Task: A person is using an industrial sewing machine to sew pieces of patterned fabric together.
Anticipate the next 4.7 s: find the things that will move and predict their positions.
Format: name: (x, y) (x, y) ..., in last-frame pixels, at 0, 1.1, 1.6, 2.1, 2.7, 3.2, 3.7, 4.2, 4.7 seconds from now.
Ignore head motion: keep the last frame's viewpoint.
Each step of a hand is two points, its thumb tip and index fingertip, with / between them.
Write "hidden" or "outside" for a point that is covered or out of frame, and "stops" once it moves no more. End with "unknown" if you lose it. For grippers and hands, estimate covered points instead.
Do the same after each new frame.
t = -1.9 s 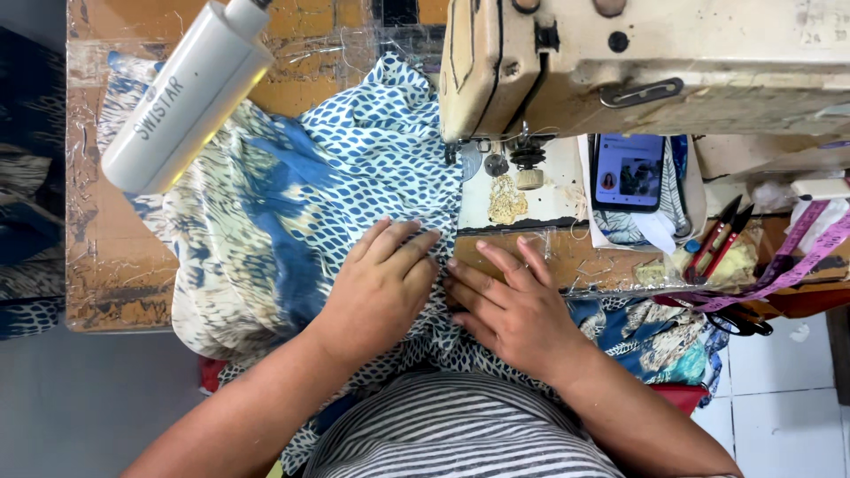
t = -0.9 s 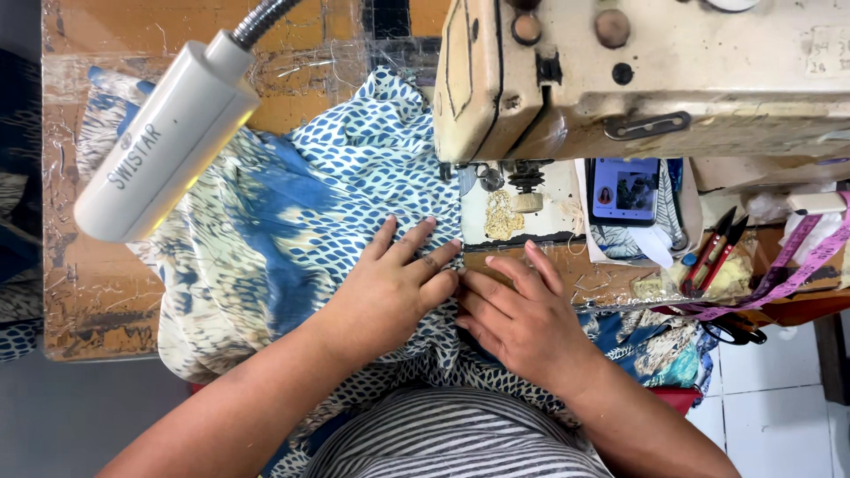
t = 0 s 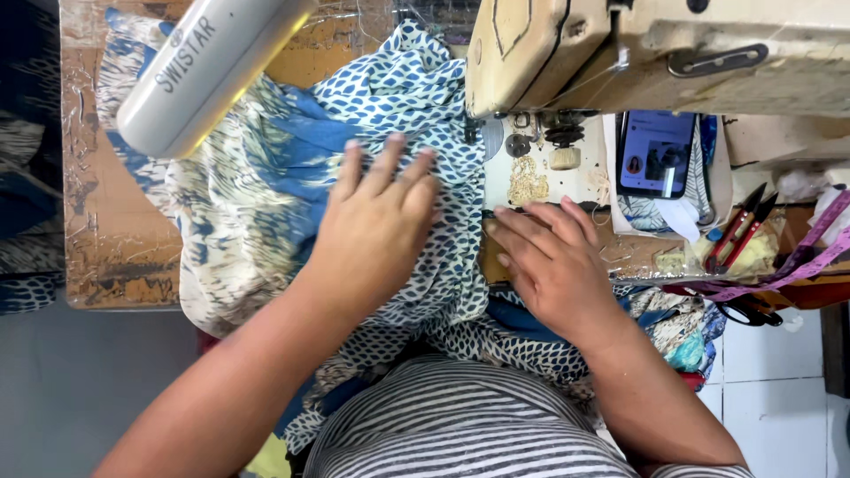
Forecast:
blue and white patterned fabric: (319, 186) (318, 196) (314, 199) (320, 207) (326, 194) (331, 219) (339, 221) (354, 249) (296, 274)
left hand: (443, 221)/(436, 191) (372, 276)/(366, 247) (343, 240)/(349, 257) (326, 218)/(306, 183) (362, 248)/(359, 234) (432, 309)/(449, 295) (454, 320)/(466, 288) outside outside
right hand: (496, 259)/(487, 229) (491, 281)/(461, 269) (481, 256)/(472, 234) (414, 315)/(411, 306) (438, 328)/(434, 327) (458, 346)/(451, 333) (478, 308)/(485, 291) (466, 324)/(457, 304) (415, 277)/(410, 232)

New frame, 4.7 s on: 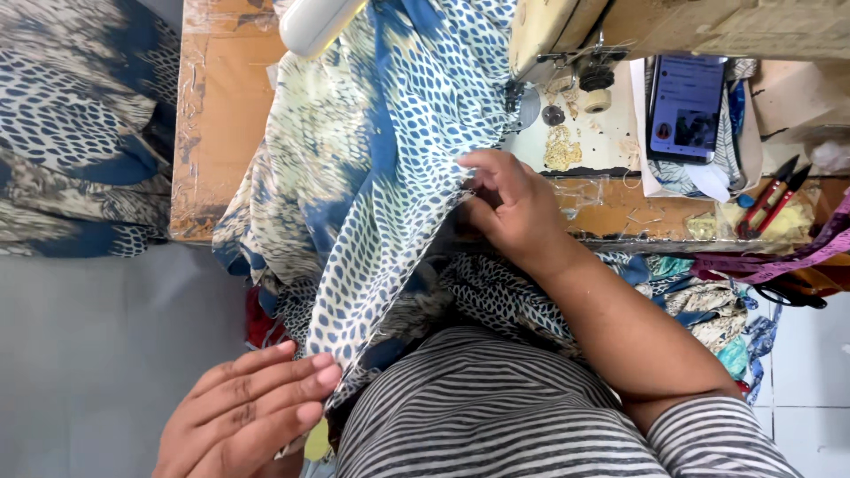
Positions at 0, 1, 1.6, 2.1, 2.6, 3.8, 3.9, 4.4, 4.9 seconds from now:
blue and white patterned fabric: (372, 173) (406, 115) (398, 108) (396, 109) (390, 117) (400, 125) (389, 118) (384, 119) (397, 119)
left hand: (321, 442)/(328, 393) (496, 171)/(504, 138) (524, 195)/(525, 143) (516, 166)/(518, 114) (521, 165)/(506, 109) (415, 124)/(393, 69) (453, 146)/(438, 94) (492, 150)/(481, 101) (510, 200)/(507, 180)
right hand: (463, 204)/(459, 169) (516, 256)/(502, 236) (532, 245)/(522, 233) (531, 215)/(520, 201) (526, 209)/(513, 195) (527, 175)/(511, 154) (528, 180)/(508, 158) (524, 195)/(508, 171) (556, 172)/(524, 163)

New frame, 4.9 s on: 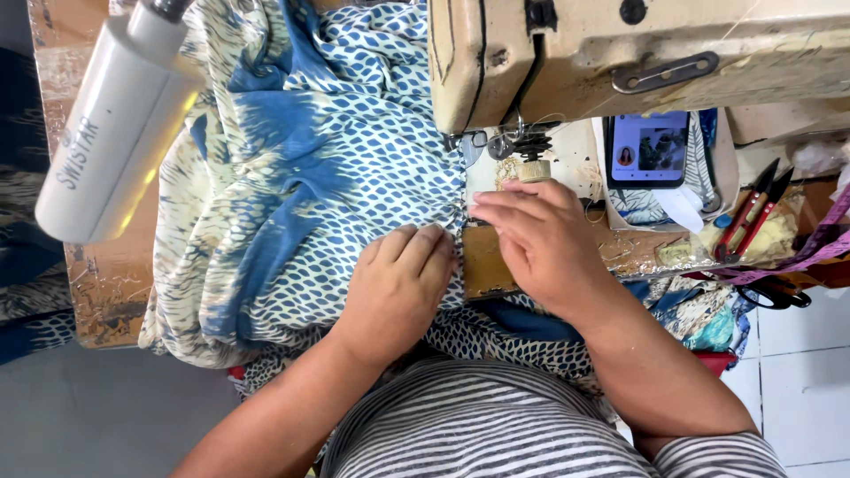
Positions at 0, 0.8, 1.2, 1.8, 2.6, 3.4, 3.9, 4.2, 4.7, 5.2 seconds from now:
blue and white patterned fabric: (312, 186) (313, 185) (313, 186) (315, 184) (303, 183) (308, 176) (308, 180) (310, 175) (294, 191) (304, 211)
left hand: (457, 260)/(452, 236) (450, 250)/(444, 245) (453, 248)/(449, 247) (464, 254)/(467, 245) (433, 254)/(441, 249) (444, 265)/(447, 245) (452, 236)/(457, 213) (454, 215)/(455, 193) (414, 266)/(396, 213) (391, 223)/(349, 158)
right hand: (504, 223)/(468, 212) (469, 260)/(460, 239) (462, 280)/(456, 258) (465, 288)/(467, 274) (459, 192)/(461, 191) (472, 194)/(455, 182) (473, 180)/(452, 169) (472, 157)/(447, 140) (503, 223)/(483, 191) (476, 308)/(478, 267)

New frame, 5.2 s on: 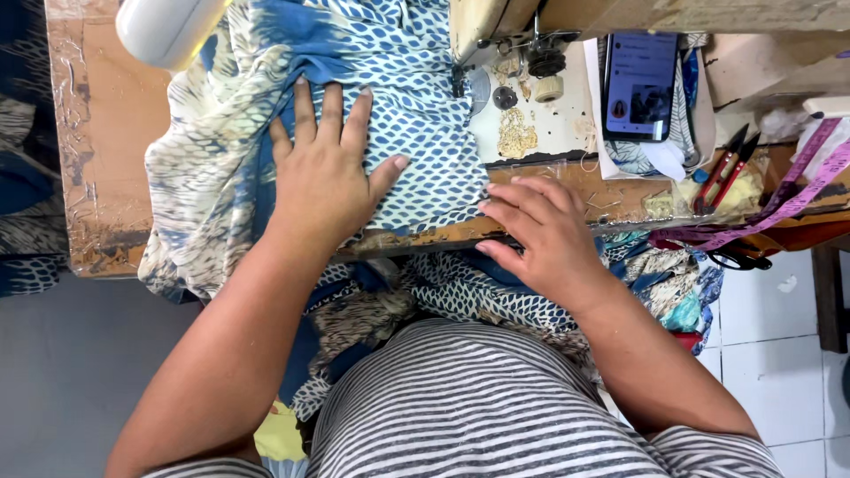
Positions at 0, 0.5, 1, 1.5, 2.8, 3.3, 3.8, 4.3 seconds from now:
blue and white patterned fabric: (319, 139) (328, 149) (333, 146) (330, 152) (319, 138) (322, 124) (307, 108) (301, 94)
left hand: (404, 155)/(365, 92) (480, 229)/(472, 219) (487, 237)/(482, 228) (493, 249)/(483, 240) (469, 247)/(483, 232) (466, 243)/(480, 231) (437, 167)/(460, 134) (432, 156)/(456, 127)
right hand: (479, 248)/(483, 205) (484, 240)/(493, 233) (490, 233)/(498, 218) (485, 245)/(490, 235) (504, 138)/(482, 130) (505, 165)/(485, 160) (501, 172)/(476, 167) (495, 158)/(473, 157)

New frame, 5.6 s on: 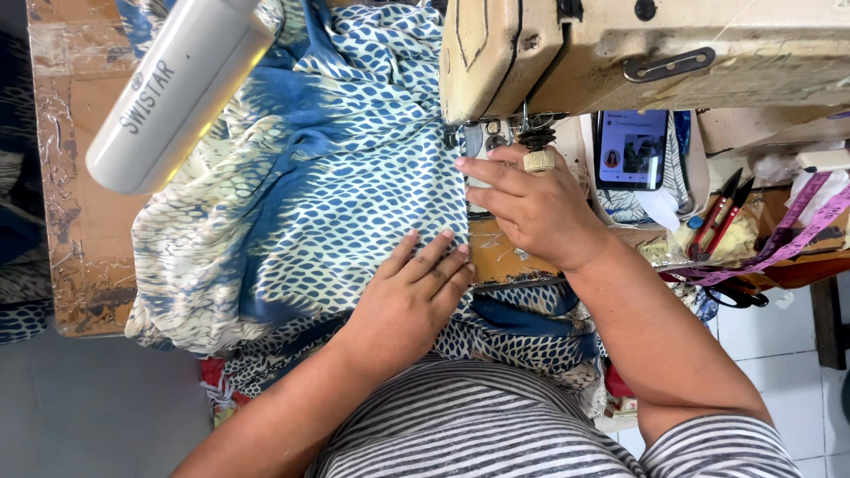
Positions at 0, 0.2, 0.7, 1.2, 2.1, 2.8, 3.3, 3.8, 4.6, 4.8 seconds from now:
blue and white patterned fabric: (305, 179) (304, 180) (302, 174) (300, 173) (307, 199) (308, 201) (308, 196) (307, 194) (313, 188) (306, 186)
left hand: (461, 292)/(475, 264) (458, 291)/(474, 267) (451, 283)/(474, 250) (448, 249)/(466, 215) (459, 260)/(455, 250) (457, 256)/(461, 240) (459, 248)/(462, 238) (472, 250)/(474, 245) (480, 269)/(482, 251) (465, 282)/(472, 254)
right hand: (490, 191)/(466, 195) (493, 193)/(464, 195) (491, 190)/(455, 178) (489, 187)/(454, 170) (486, 248)/(474, 231) (481, 243)/(477, 236) (477, 247)/(479, 241) (503, 199)/(474, 187) (504, 202)/(476, 189) (501, 210)/(470, 200)

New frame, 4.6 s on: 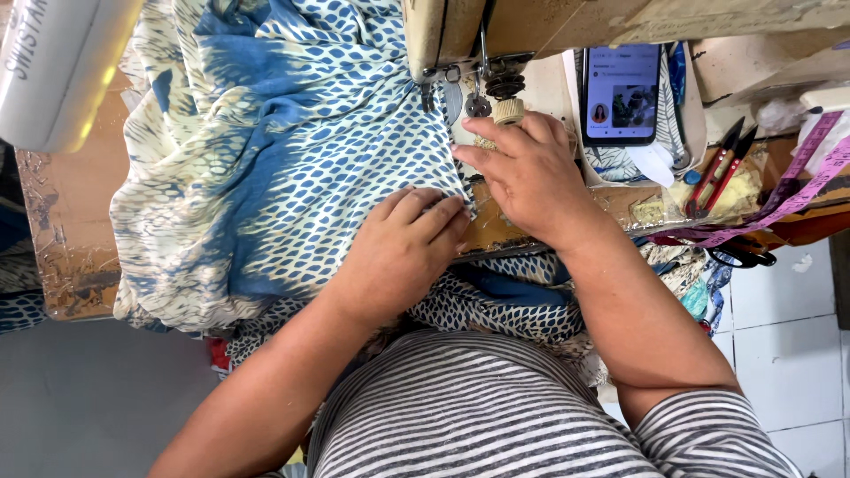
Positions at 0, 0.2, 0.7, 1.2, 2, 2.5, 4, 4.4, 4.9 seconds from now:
blue and white patterned fabric: (286, 159) (278, 157) (269, 155) (266, 147) (269, 117) (263, 106) (264, 90) (253, 77) (252, 68)
left hand: (462, 235)/(464, 217) (447, 249)/(454, 219) (439, 267)/(446, 219) (429, 271)/(443, 216) (427, 208)/(434, 170) (424, 193)/(424, 158) (414, 169)/(414, 146) (410, 142)/(410, 119) (412, 129)/(419, 97)
right hand: (487, 165)/(458, 154) (484, 174)/(452, 165) (487, 169)/(464, 167) (480, 158)/(436, 157) (478, 150)/(442, 146) (478, 159)/(450, 163) (479, 151)/(454, 150) (475, 137)/(442, 118) (672, 104)/(660, 85)

